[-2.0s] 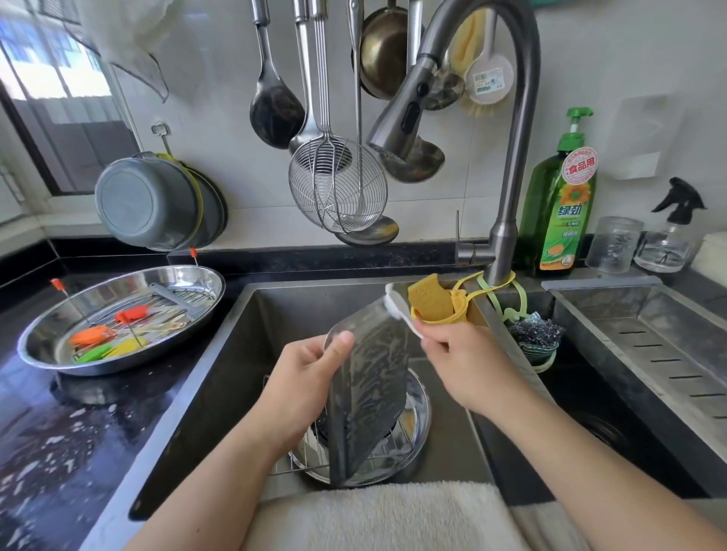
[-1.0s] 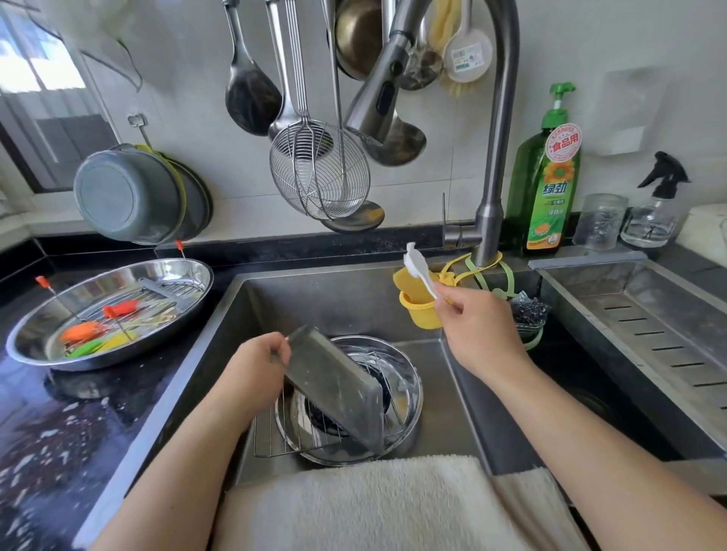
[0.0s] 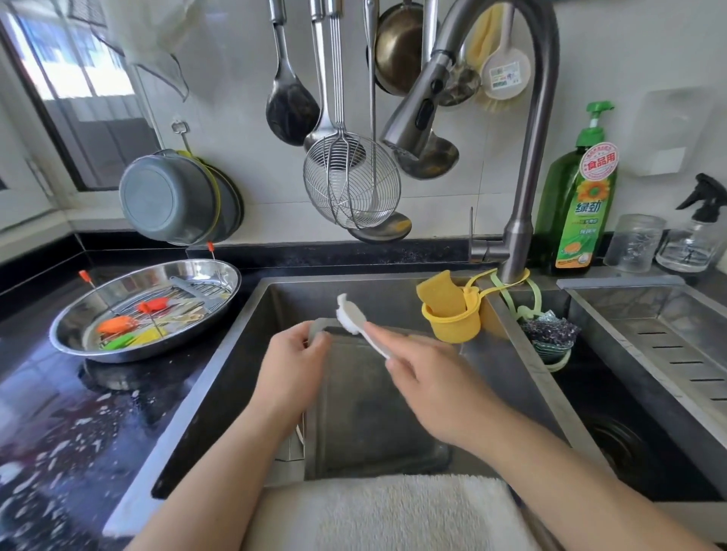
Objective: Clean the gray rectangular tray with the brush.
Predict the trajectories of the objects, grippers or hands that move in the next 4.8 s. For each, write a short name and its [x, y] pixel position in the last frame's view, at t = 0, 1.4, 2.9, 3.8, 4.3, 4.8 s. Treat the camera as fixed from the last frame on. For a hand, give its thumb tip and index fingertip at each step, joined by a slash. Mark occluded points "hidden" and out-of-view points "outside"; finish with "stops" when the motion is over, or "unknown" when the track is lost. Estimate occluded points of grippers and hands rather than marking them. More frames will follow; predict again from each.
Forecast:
gray rectangular tray: [373, 403] [381, 409] [373, 400] [370, 434] [354, 352] [346, 339]
small white brush: [360, 325] [355, 321] [331, 355] [350, 414] [361, 356] [365, 384]
left hand: [324, 336]/[343, 342] [340, 376]/[369, 334] [296, 304]/[335, 312] [315, 391]/[319, 399] [305, 381]/[310, 363] [308, 384]/[310, 369]
right hand: [390, 353]/[364, 311] [388, 353]/[355, 316] [366, 374]/[329, 343] [382, 413]/[337, 402] [401, 367]/[360, 345] [397, 398]/[362, 372]

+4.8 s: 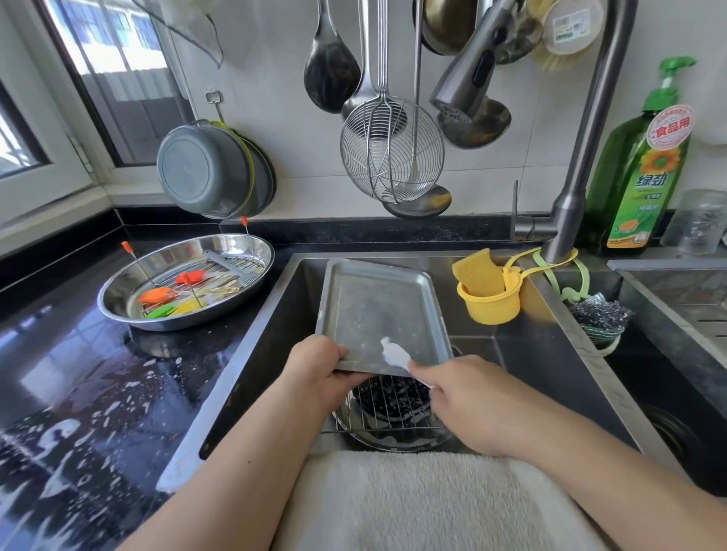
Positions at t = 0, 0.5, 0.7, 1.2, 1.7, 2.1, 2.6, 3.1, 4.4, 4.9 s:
gray rectangular tray: [381, 316] [382, 318] [375, 318] [376, 318] [390, 320] [383, 319] [394, 325] [389, 320] [429, 330] [441, 358]
small white brush: [403, 361] [384, 367] [441, 378] [463, 365] [440, 376] [457, 353] [436, 386] [430, 368] [373, 329] [385, 317]
left hand: [343, 359]/[344, 345] [337, 357]/[338, 346] [331, 355]/[332, 338] [330, 346]/[332, 335] [332, 328]/[332, 326] [323, 317]/[320, 313] [331, 297]/[332, 303] [315, 289]/[321, 306] [341, 296]/[380, 307] [353, 291]/[381, 283]
right hand: [437, 376]/[399, 349] [419, 385]/[381, 361] [475, 382]/[432, 372] [502, 372]/[457, 362] [489, 390]/[445, 375] [496, 367]/[455, 349] [475, 391]/[437, 380] [463, 373]/[428, 364] [406, 353]/[372, 318] [414, 353]/[384, 313]

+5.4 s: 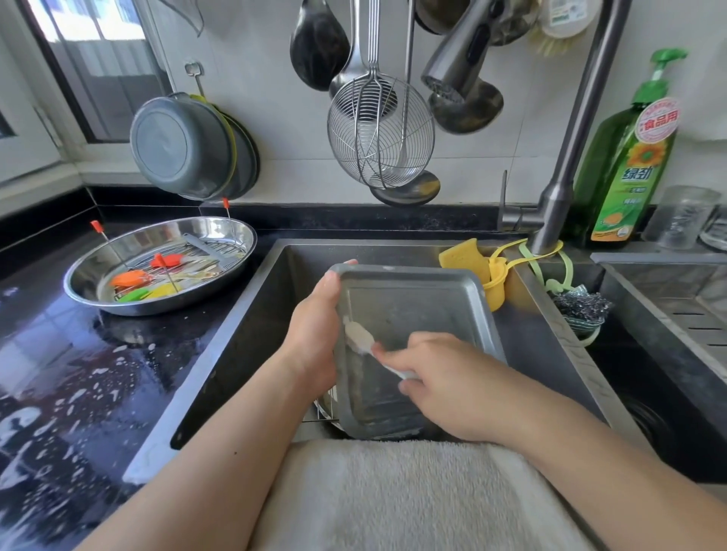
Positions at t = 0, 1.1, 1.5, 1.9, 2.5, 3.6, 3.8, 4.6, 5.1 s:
gray rectangular tray: [416, 343] [423, 357] [418, 344] [407, 322] [405, 335] [414, 352] [413, 349] [411, 340] [401, 334]
small white brush: [368, 344] [402, 287] [391, 290] [359, 344] [397, 277] [393, 262] [401, 261] [394, 273] [456, 257]
left hand: [329, 274]/[359, 268] [346, 269]/[381, 282] [339, 266]/[372, 273] [313, 263]/[346, 259] [336, 269]/[358, 269] [364, 297]/[378, 281] [357, 297]/[373, 278] [346, 293]/[355, 270] [339, 288]/[347, 265]
right hand: [398, 373]/[361, 333] [455, 301]/[415, 276] [420, 312]/[395, 283] [392, 365]/[356, 342] [422, 308]/[399, 271] [411, 305]/[401, 261] [421, 303]/[411, 258] [417, 310]/[405, 267] [469, 289]/[464, 252]

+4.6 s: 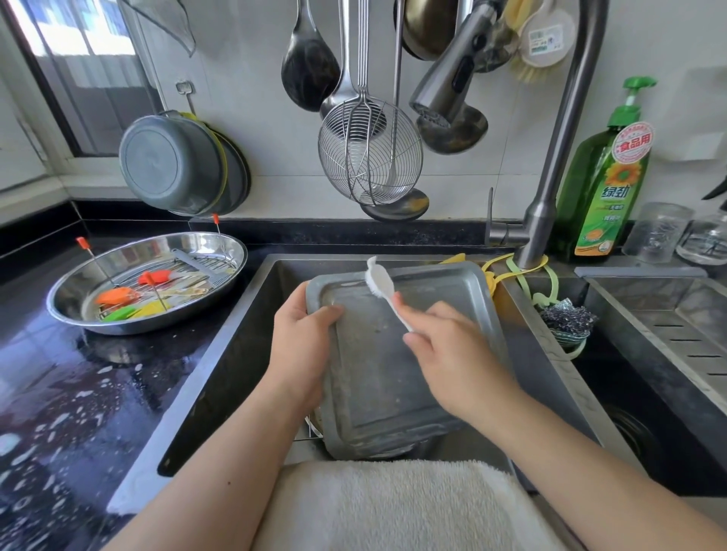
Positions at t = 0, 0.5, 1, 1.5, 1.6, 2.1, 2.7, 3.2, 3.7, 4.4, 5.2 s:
gray rectangular tray: [403, 357] [394, 351] [397, 353] [395, 351] [391, 349] [395, 346] [396, 345] [400, 345] [405, 349] [389, 341] [380, 334]
small white brush: [386, 290] [447, 273] [460, 272] [468, 273] [436, 282] [395, 296] [458, 273] [454, 277] [354, 326] [385, 305] [378, 322]
left hand: [338, 310]/[347, 287] [332, 305]/[340, 283] [333, 306]/[341, 285] [328, 304]/[334, 282] [326, 305]/[332, 282] [342, 312]/[360, 279] [332, 306]/[342, 286] [326, 278]/[345, 280] [321, 276]/[344, 292] [304, 273]/[331, 286] [282, 271]/[309, 275]
right hand: [410, 326]/[396, 283] [460, 305]/[454, 268] [474, 305]/[467, 269] [479, 304]/[475, 270] [451, 314]/[445, 275] [407, 332]/[393, 295] [472, 305]/[463, 269] [472, 307]/[463, 273] [390, 348]/[361, 314] [419, 331]/[391, 298] [416, 341]/[387, 308]

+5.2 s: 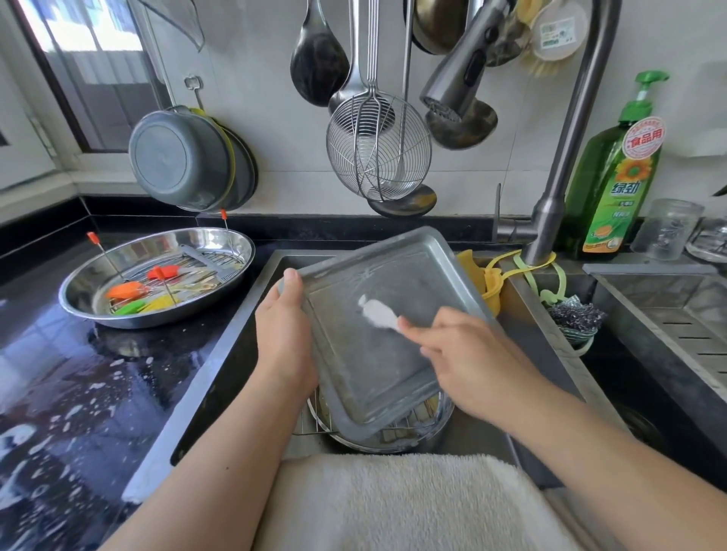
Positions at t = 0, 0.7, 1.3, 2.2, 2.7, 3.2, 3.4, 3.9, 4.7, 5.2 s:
gray rectangular tray: [389, 329] [384, 323] [381, 344] [361, 299] [360, 299] [374, 296] [372, 299] [387, 300] [401, 312] [405, 308]
small white brush: [386, 318] [421, 283] [458, 270] [419, 325] [422, 315] [425, 303] [419, 305] [444, 297] [427, 301] [409, 295]
left hand: [292, 267]/[318, 270] [295, 276]/[311, 279] [329, 366]/[336, 346] [339, 324]/[339, 320] [337, 320]/[339, 312] [345, 313]/[353, 303] [345, 315]/[353, 306] [355, 317]/[365, 308] [367, 325]/[379, 319] [371, 322]/[383, 318]
right hand: [424, 336]/[395, 303] [452, 311]/[436, 277] [477, 303]/[465, 269] [445, 349]/[423, 318] [452, 337]/[431, 309] [451, 333]/[434, 299] [446, 331]/[427, 298] [470, 329]/[454, 294] [450, 332]/[433, 301] [439, 322]/[421, 291]

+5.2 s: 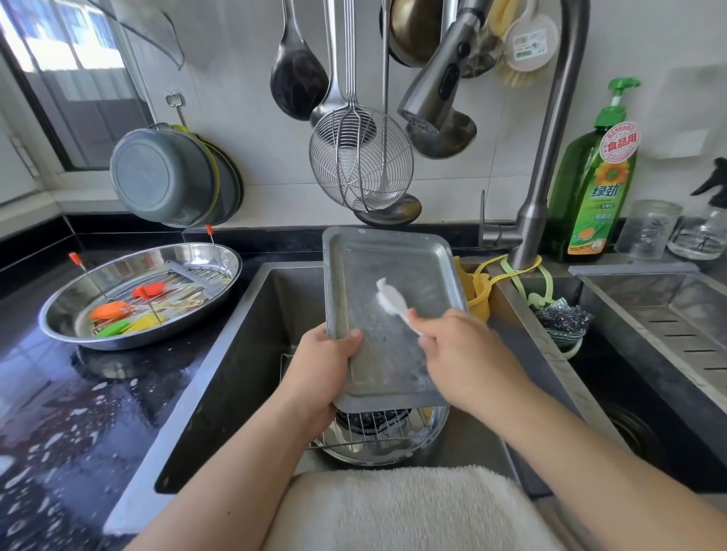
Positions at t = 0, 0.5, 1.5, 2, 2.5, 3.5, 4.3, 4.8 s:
gray rectangular tray: [393, 318] [416, 327] [391, 302] [401, 357] [390, 373] [385, 369] [404, 376] [405, 372]
small white brush: [396, 304] [441, 283] [463, 257] [407, 278] [412, 298] [432, 298] [361, 286] [375, 280]
left hand: [359, 334]/[371, 329] [370, 340]/[385, 339] [350, 328]/[360, 309] [347, 331]/[363, 318] [342, 314]/[364, 314] [328, 311]/[348, 309] [357, 328]/[369, 315] [355, 327]/[367, 308]
right hand: [427, 331]/[408, 300] [463, 315]/[449, 283] [482, 290]/[474, 257] [432, 311]/[420, 274] [448, 314]/[420, 295] [480, 318]/[439, 283] [396, 332]/[375, 283] [406, 327]/[392, 276]

